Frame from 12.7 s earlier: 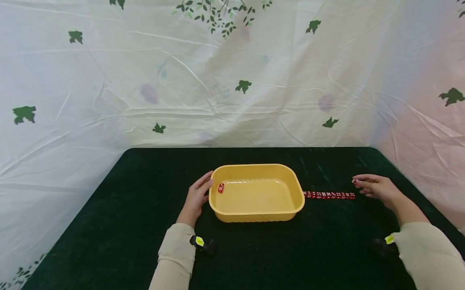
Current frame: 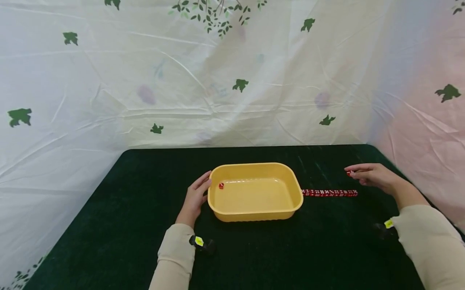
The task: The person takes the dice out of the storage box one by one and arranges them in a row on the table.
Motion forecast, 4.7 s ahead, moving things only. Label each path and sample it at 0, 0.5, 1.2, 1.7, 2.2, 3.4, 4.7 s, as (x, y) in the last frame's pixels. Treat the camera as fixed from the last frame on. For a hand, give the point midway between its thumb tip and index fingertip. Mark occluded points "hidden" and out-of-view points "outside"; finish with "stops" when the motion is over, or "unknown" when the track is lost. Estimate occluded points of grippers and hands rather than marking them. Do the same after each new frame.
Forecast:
red die with white pips: (350, 173) (359, 182) (358, 189) (358, 191) stops
right hand: (349, 170) (357, 181) (357, 187) (356, 190) (355, 190) (357, 174) (287, 141)

